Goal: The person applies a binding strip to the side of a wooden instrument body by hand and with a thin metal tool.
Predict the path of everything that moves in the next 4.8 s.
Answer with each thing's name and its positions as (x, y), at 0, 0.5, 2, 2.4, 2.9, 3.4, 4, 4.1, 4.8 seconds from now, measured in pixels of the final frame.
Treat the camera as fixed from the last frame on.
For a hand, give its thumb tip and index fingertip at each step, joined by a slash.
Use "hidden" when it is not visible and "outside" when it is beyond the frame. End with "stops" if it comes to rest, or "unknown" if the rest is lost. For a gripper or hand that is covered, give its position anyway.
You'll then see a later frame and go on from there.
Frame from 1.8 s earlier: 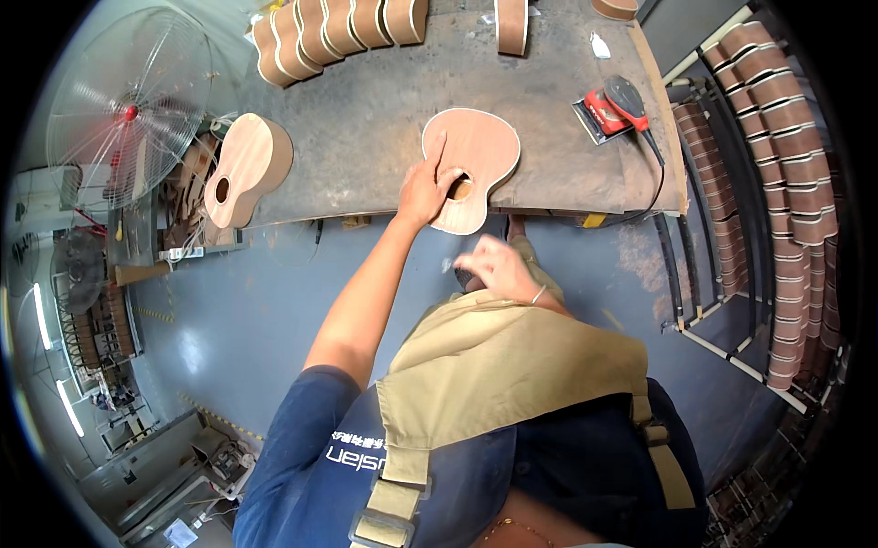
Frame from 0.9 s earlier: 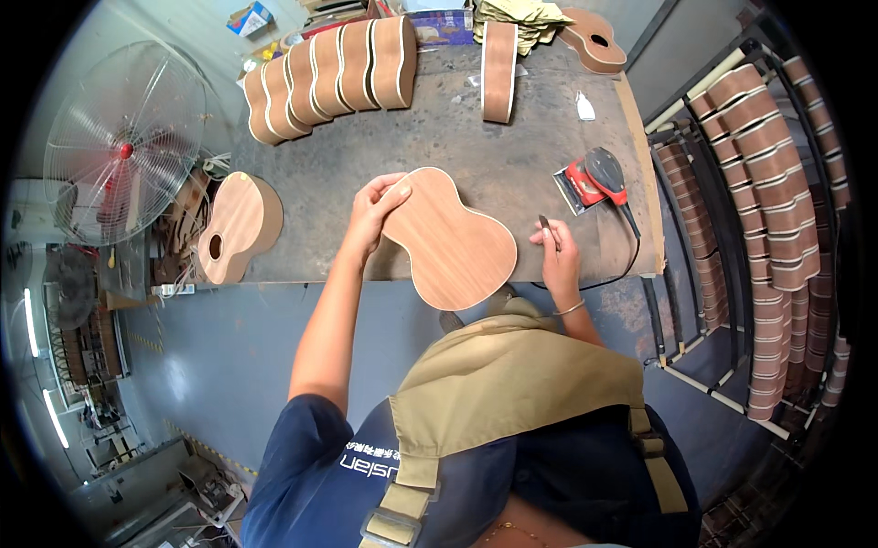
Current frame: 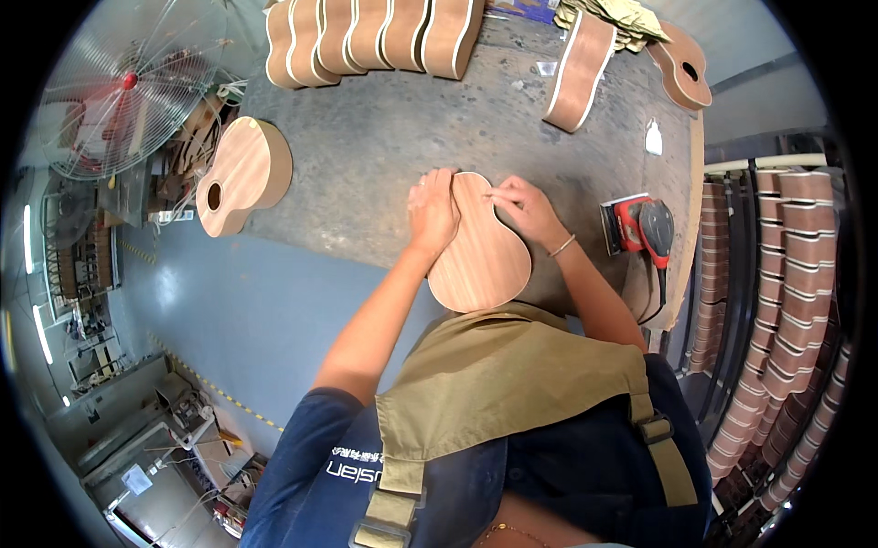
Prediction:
wooden ukulele body with white binding: (476, 247) (478, 247) (484, 241) (485, 241) (485, 244) (484, 237) (525, 52) (534, 50) (539, 64)
wooden ukulele body with white binding: (451, 36) (451, 36) (451, 36) (451, 36) (451, 36) (451, 36) (451, 36) (451, 36) (466, 23)
thin metal scraper blade: (492, 196) (520, 276) (540, 240) (513, 260) (471, 279) (531, 286) (581, 252) (584, 252) (579, 236)
left hand: (449, 189)/(455, 175) (446, 178)/(451, 164) (472, 246)/(436, 228) (475, 242)/(440, 220) (475, 237)/(438, 221) (487, 277)/(462, 204) (504, 60)/(504, 51) (512, 56)/(518, 55) (479, 63)/(467, 28)
right hand: (493, 201)/(483, 195) (516, 283)/(515, 272) (538, 246)/(537, 234) (511, 265)/(516, 252) (471, 286)/(468, 275) (532, 294)/(529, 282) (584, 260)/(578, 252) (586, 260)/(580, 251) (580, 242)/(574, 234)

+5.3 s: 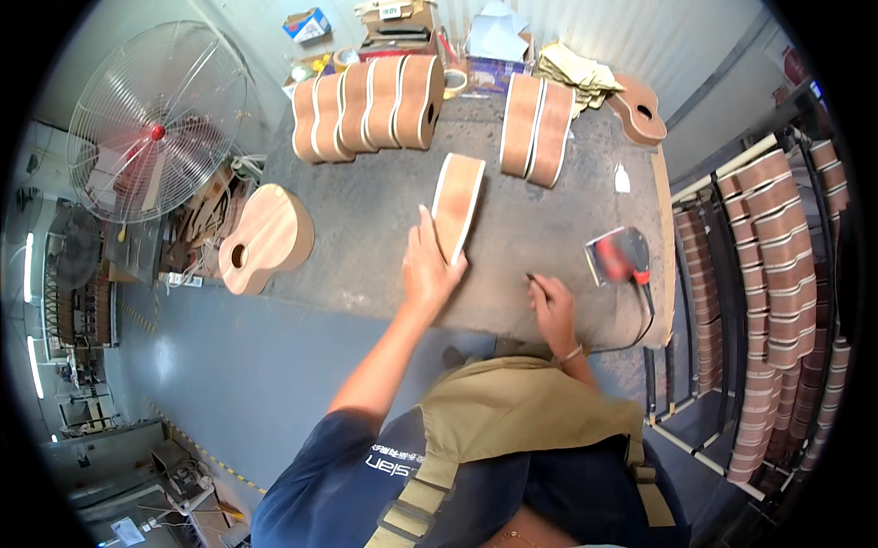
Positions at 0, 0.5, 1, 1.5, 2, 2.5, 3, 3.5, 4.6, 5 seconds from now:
wooden ukulele body with white binding: (454, 212) (479, 340) (488, 323) (488, 315) stops
thin metal scraper blade: (532, 279) (514, 275) (494, 270) (475, 270) (475, 284) (471, 351) (491, 277) (498, 273) (478, 269) (473, 316)
left hand: (461, 255)/(417, 206) (478, 377)/(464, 317) (460, 306)/(460, 278) (461, 270)/(463, 268) (456, 288)/(465, 284) (451, 350)/(457, 349) (479, 275)/(480, 278) (479, 275)/(483, 277) (460, 271)/(463, 262) (449, 316)/(453, 316)
right hand: (535, 284)/(531, 278) (487, 293)/(479, 282) (503, 275)/(504, 269) (487, 274)/(485, 272) (494, 288)/(485, 283) (489, 356)/(478, 349) (506, 282)/(498, 279) (515, 282)/(505, 277) (499, 271)/(498, 270) (496, 321)/(489, 316)

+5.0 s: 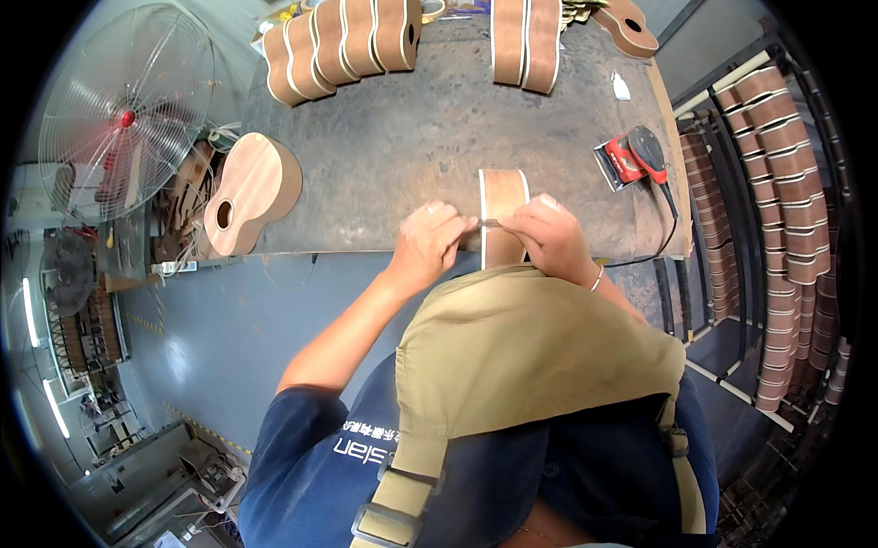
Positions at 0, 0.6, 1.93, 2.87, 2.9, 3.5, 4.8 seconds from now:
wooden ukulele body with white binding: (503, 223) (503, 223) (503, 223) (495, 253) (494, 253) (501, 252) (500, 242)
thin metal scraper blade: (488, 223) (496, 255) (509, 260) (498, 202) (495, 206) (514, 185) (486, 208)
left hand: (462, 228)/(467, 226) (476, 255)/(476, 254) (486, 274)/(498, 265) (497, 305)/(460, 274) (499, 309)/(462, 278) (496, 272)/(469, 267) (465, 212)/(468, 211)
right hand: (515, 227)/(506, 222) (524, 257)/(517, 254) (530, 274)/(524, 260) (513, 226)/(513, 219) (509, 228)/(509, 222) (529, 204)/(524, 196) (505, 208)/(498, 204)

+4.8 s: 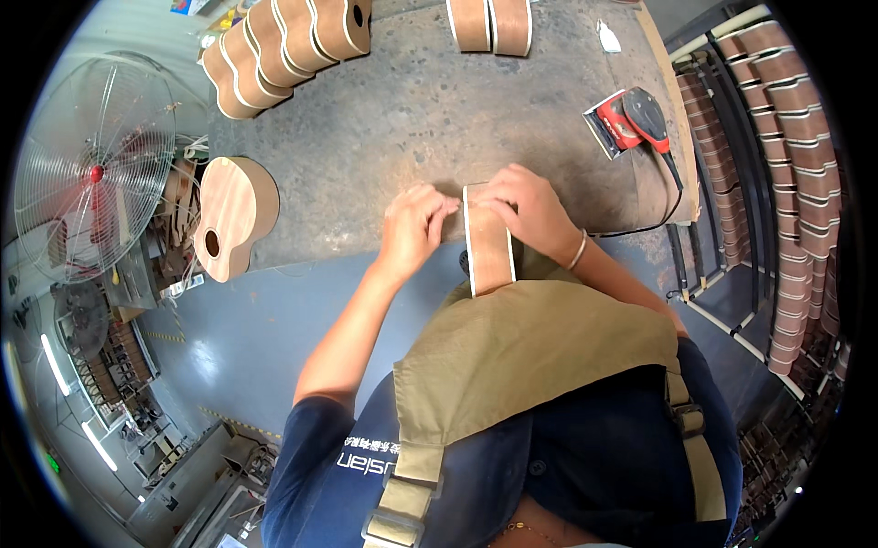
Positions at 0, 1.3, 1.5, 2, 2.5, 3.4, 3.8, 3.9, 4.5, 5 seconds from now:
wooden ukulele body with white binding: (488, 241) (488, 241) (488, 241) (488, 241) (486, 243) (488, 240) (485, 247) (482, 242) (476, 225) (476, 225)
thin metal scraper blade: (468, 203) (490, 180) (493, 205) (493, 218) (549, 188) (516, 181) (515, 189) (519, 176) (450, 185) (450, 195)
left hand: (446, 208)/(449, 208) (469, 186)/(474, 184) (476, 206)/(476, 209) (476, 225)/(479, 225) (501, 249)/(451, 196) (488, 243)/(479, 208) (500, 268)/(476, 228) (499, 260)/(470, 222) (435, 194)/(439, 188) (429, 203)/(435, 195)
right hand: (488, 202)/(480, 199) (511, 179)/(493, 177) (524, 204)/(501, 198) (526, 227)/(506, 218) (562, 213)/(554, 198) (517, 202)/(517, 195) (522, 207)/(522, 201) (524, 192)/(522, 188) (466, 180)/(466, 179) (467, 187)/(459, 185)

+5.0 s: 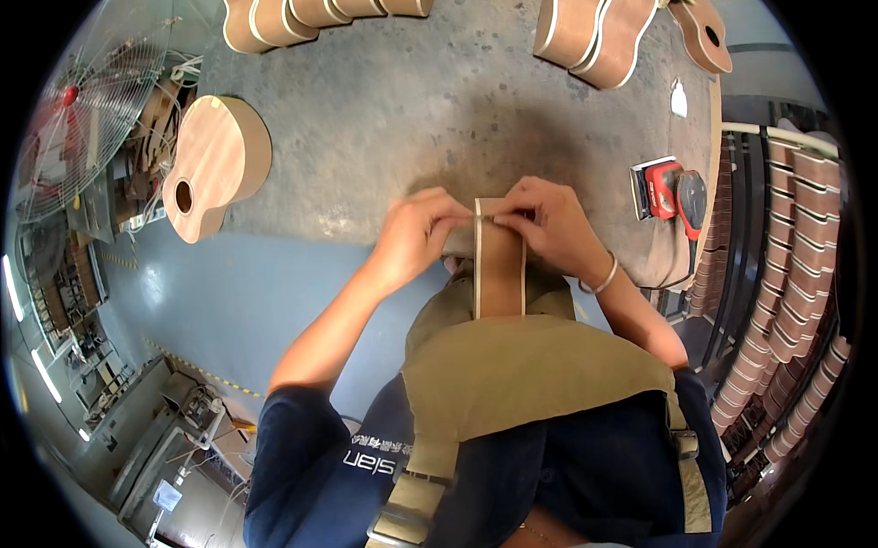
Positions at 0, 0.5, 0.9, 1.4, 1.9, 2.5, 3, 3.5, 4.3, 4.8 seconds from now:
wooden ukulele body with white binding: (501, 262) (501, 262) (501, 262) (501, 262) (501, 262) (501, 262) (501, 262) (501, 262) (512, 277) (505, 240)
thin metal scraper blade: (483, 218) (486, 260) (484, 202) (488, 298) (508, 186) (508, 190) (510, 198) (508, 306) (567, 293) (602, 284)
left hand: (455, 218)/(465, 211) (459, 264)/(474, 258) (458, 214)/(467, 212) (463, 301)/(473, 297) (486, 190)/(491, 188) (484, 196)/(484, 198) (491, 208)/(499, 209) (490, 306)/(495, 307) (491, 302)/(519, 301) (460, 270)/(447, 231)
right hand: (504, 217)/(496, 210) (514, 266)/(500, 262) (513, 217)/(504, 213) (511, 301)/(503, 296) (528, 189)/(520, 182) (531, 204)/(515, 193) (538, 214)/(516, 202) (535, 311)/(515, 307) (539, 345)/(530, 328) (603, 310)/(609, 290)

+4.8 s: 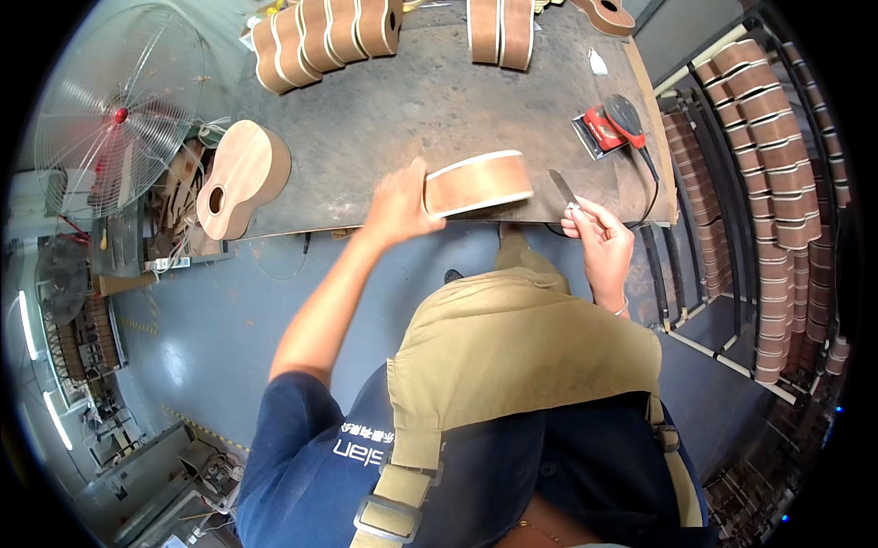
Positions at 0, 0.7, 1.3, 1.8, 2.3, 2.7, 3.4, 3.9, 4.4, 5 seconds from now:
wooden ukulele body with white binding: (476, 184) (493, 188) (486, 165) (486, 165) (486, 165) (486, 165) (486, 165) (479, 165) (458, 187) hidden
thin metal scraper blade: (564, 189) (486, 134) (467, 136) (475, 207) (485, 133) (501, 165) (496, 191) (583, 166) (536, 169) (451, 132)
left hand: (446, 220)/(428, 185) (493, 227)/(452, 203) (451, 140)/(454, 137) (456, 211)/(457, 207) (473, 132)/(473, 133) (477, 176)/(489, 165) (475, 206)/(490, 190) (485, 181)/(495, 169) (439, 173)/(403, 167) unknown
right hand: (574, 212)/(573, 195) (508, 147)/(502, 138) (482, 135)/(478, 133) (505, 205)/(492, 192) (500, 132)/(491, 130) (525, 181)/(505, 162) (522, 209)/(505, 187) (585, 182)/(588, 164) (534, 167)/(525, 164) (461, 137)/(453, 134)

